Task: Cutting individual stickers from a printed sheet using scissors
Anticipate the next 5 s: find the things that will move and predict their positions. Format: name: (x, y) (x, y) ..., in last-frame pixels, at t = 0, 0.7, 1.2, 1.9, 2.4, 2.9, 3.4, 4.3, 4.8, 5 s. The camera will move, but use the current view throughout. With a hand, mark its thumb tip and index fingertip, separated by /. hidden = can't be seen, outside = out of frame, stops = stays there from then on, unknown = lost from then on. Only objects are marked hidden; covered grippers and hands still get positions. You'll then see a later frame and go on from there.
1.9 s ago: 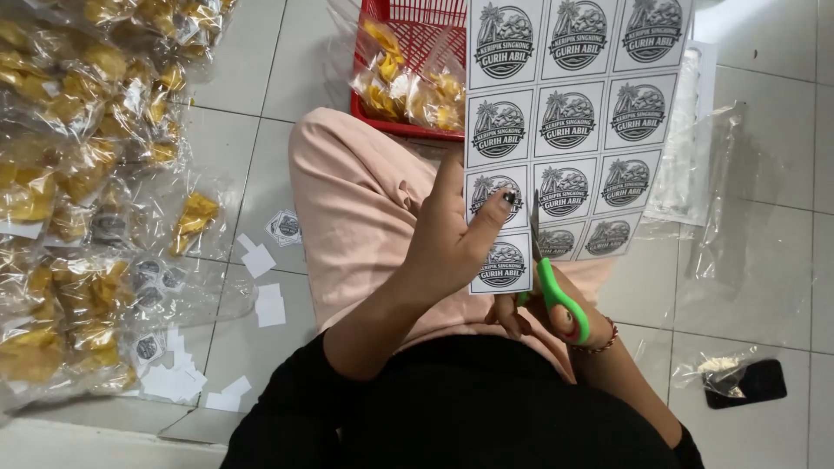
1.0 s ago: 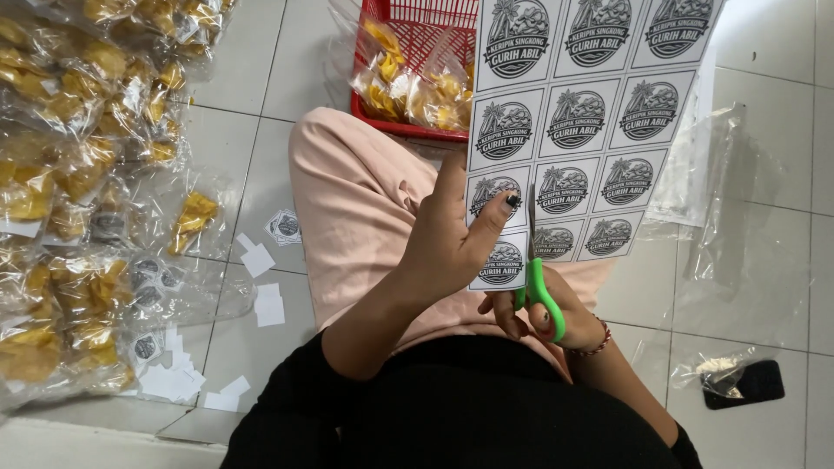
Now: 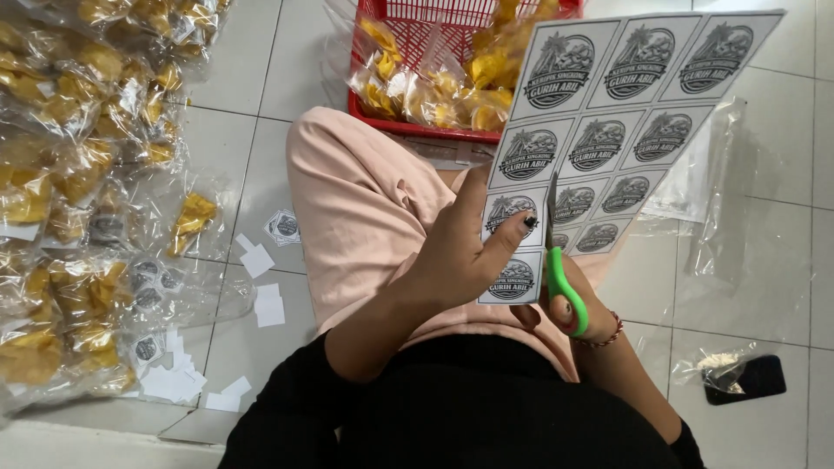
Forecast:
green-handled scissors: (554, 258) (550, 257) (543, 255) (548, 255) (546, 264) (548, 253) (545, 264) (538, 261) (539, 253) (538, 252)
printed sticker sheet: (596, 154) (588, 152) (587, 153) (582, 175) (579, 189) (582, 170) (577, 178) (564, 180) (559, 179) (554, 177)
left hand: (526, 222)/(516, 161) (523, 219)/(517, 165) (528, 219)/(517, 160) (516, 200)/(507, 133) (512, 213)/(521, 168) (517, 196)/(517, 161) (525, 197)/(521, 145) (514, 199)/(513, 152) (514, 199)/(509, 143) (510, 198)/(508, 143)
right hand: (563, 312)/(511, 282) (557, 310)/(517, 299) (539, 300)/(521, 298) (555, 297)/(507, 261) (543, 313)/(499, 264) (547, 303)/(507, 272) (555, 302)/(499, 270) (543, 296)/(491, 276) (538, 294)/(496, 267) (536, 290)/(508, 303)

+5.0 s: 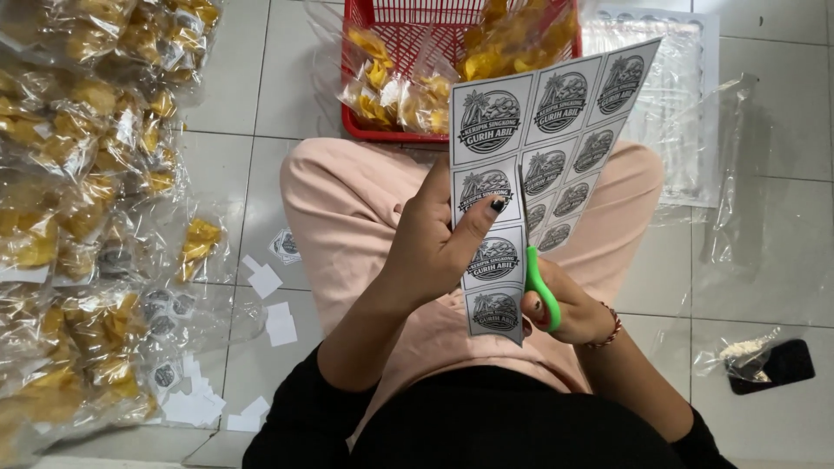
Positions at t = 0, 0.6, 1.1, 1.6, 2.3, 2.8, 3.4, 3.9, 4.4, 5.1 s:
green-handled scissors: (532, 255) (549, 249) (546, 250) (545, 252) (536, 267) (553, 265) (548, 266) (548, 250) (522, 232) (533, 195)
printed sticker sheet: (542, 180) (536, 178) (534, 177) (547, 180) (544, 188) (563, 178) (567, 180) (570, 185) (488, 210) (488, 210)
strip of printed stickers: hidden hidden hidden hidden hidden hidden hidden hidden (456, 226) (401, 194)
left hand: (494, 206)/(489, 144) (505, 235)/(507, 189) (503, 234)/(509, 194) (507, 234)/(512, 195) (498, 185)/(500, 144) (513, 214)/(519, 161) (518, 220)/(523, 170) (519, 224)/(522, 181) (432, 171)/(411, 136) (315, 186)/(266, 161)
right hand: (530, 298)/(503, 310) (549, 301)/(515, 242) (545, 294)/(502, 265) (539, 292)/(516, 308) (525, 308)/(504, 307) (553, 309)/(506, 278) (536, 308)/(496, 295) (543, 285)/(510, 275) (516, 259)/(490, 241) (482, 215)/(495, 212)

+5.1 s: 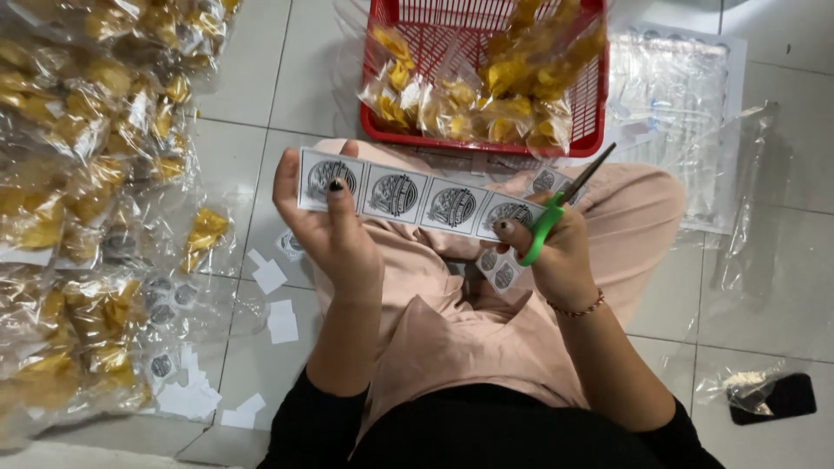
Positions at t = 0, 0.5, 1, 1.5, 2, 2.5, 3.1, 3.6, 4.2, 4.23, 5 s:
green-handled scissors: (555, 208) (643, 196) (574, 226) (609, 217) (493, 275) (502, 271) (503, 269) (502, 269) (501, 268) (502, 268) (517, 258)
strip of printed stickers: (424, 198) (472, 179) (431, 233) (368, 217) (419, 227) (432, 233) (433, 232) (433, 228) (436, 226) (436, 226) (458, 231)
left hand: (340, 184)/(292, 155) (380, 182)/(354, 161) (479, 235)/(482, 236) (423, 185)/(438, 180) (467, 204)/(510, 221) (478, 210)/(504, 231) (482, 210)/(508, 224) (477, 204)/(505, 237) (484, 204)/(495, 230) (483, 204)/(495, 230) (502, 220)/(534, 223)
right hand: (501, 225)/(515, 223) (571, 209)/(573, 205) (526, 251)/(533, 230) (571, 228)/(558, 224) (477, 323)/(451, 278) (493, 316)/(462, 276) (495, 316)/(463, 277) (488, 309)/(461, 295) (482, 302)/(473, 308) (483, 302)/(474, 307) (507, 297)/(484, 296)

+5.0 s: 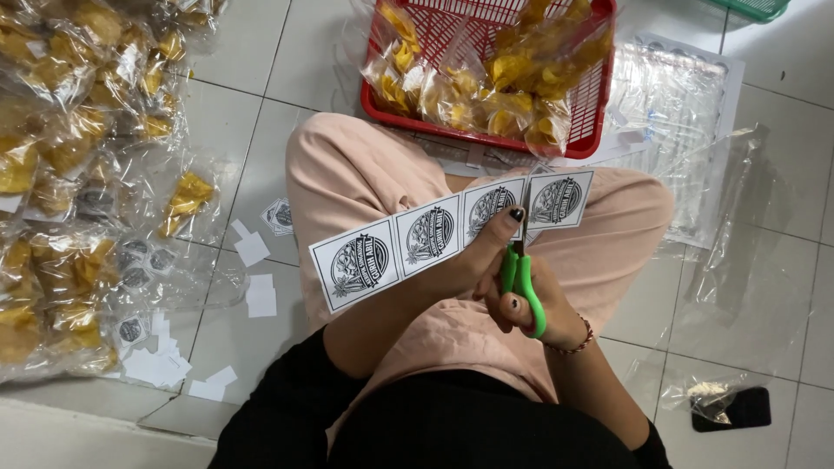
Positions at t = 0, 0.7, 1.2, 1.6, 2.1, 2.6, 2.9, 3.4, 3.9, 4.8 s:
green-handled scissors: (519, 258) (525, 259) (541, 258) (556, 265) (561, 277) (559, 298) (563, 289) (559, 290) (554, 281) (549, 280)
strip of printed stickers: (460, 224) (463, 209) (478, 228) (488, 226) (481, 239) (534, 254) (533, 258) (514, 265) (506, 264) (500, 265)
left hand: (509, 218)/(538, 223) (486, 205)/(493, 229) (508, 221)/(530, 247) (485, 297)/(490, 242) (400, 230)/(394, 139) (504, 259)/(537, 183) (533, 254)/(578, 196) (527, 256)/(583, 206) (515, 253)/(566, 210) (509, 258)/(559, 213)
right hand: (505, 298)/(480, 294) (498, 285)/(494, 296) (528, 291)/(490, 278) (548, 304)/(510, 293) (572, 327)/(524, 308) (567, 347)/(513, 302) (567, 343)/(528, 311) (551, 337)/(520, 307) (550, 328)/(512, 304) (548, 327)/(510, 277)

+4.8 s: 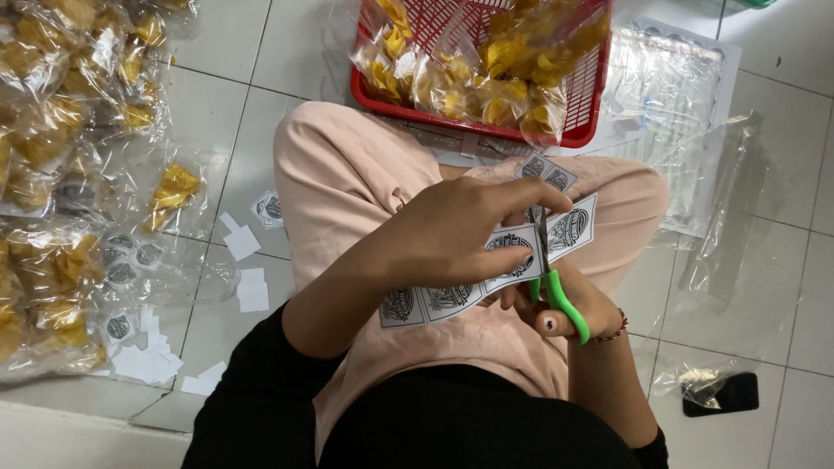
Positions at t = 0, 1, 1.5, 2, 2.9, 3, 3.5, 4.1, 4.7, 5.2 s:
green-handled scissors: (547, 276) (535, 275) (520, 242) (542, 224) (525, 239) (515, 264) (583, 251) (497, 279) (497, 273) (497, 270)
strip of printed stickers: (498, 263) (461, 278) (461, 239) (496, 225) (484, 253) (479, 277) (477, 239) (501, 168) (523, 200) (524, 200)
single square sticker: hidden (556, 223) (465, 135) (206, 158) (255, 223) stops
left hand: (508, 256)/(559, 209) (514, 256)/(543, 216) (489, 193)/(480, 162) (242, 184)/(234, 168) (371, 197)/(362, 167) (432, 237)/(435, 197) (420, 217)/(429, 210) (421, 179)/(425, 157) (446, 201)/(458, 182) (449, 202)/(461, 183)
right hand: (547, 325)/(507, 273) (520, 309)/(508, 302) (478, 270)/(481, 233) (502, 242)/(512, 227) (491, 270)/(498, 239) (486, 292)/(489, 271) (546, 267)/(554, 252) (492, 327)/(450, 275) stops

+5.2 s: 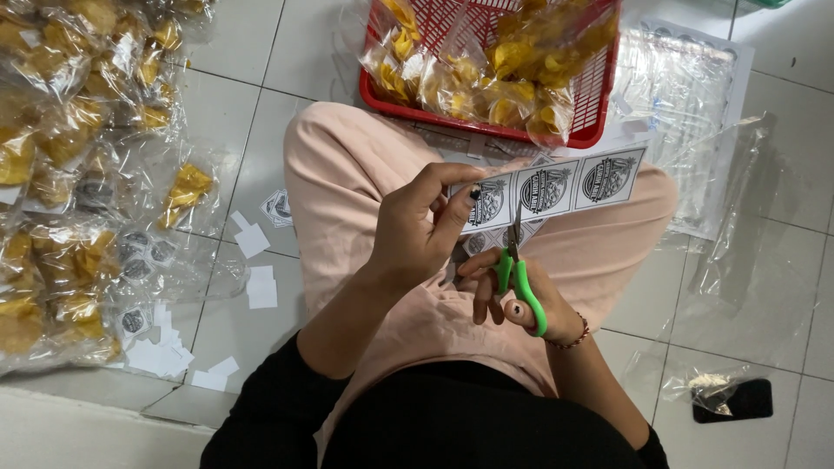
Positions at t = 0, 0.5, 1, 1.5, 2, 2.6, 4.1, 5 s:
green-handled scissors: (515, 263) (517, 264) (517, 265) (527, 263) (528, 262) (532, 263) (505, 269) (586, 230)
strip of printed stickers: (545, 190) (550, 192) (553, 195) (560, 211) (558, 210) (564, 210) (551, 165) (546, 213)
single square sticker: hidden hidden hidden hidden hidden (505, 230) (493, 193) (265, 190)
left hand: (468, 193)/(480, 174) (473, 195)/(485, 176) (476, 195)/(488, 176) (489, 207)/(507, 183) (487, 207)/(508, 186) (494, 222)/(510, 199) (506, 193)/(510, 182) (241, 152)/(243, 160)
right hand: (510, 314)/(464, 270) (515, 310)/(472, 285) (498, 301)/(476, 287) (519, 306)/(476, 278) (520, 304)/(477, 281) (526, 297)/(484, 281) (481, 302)/(473, 276) (537, 240)/(544, 227)

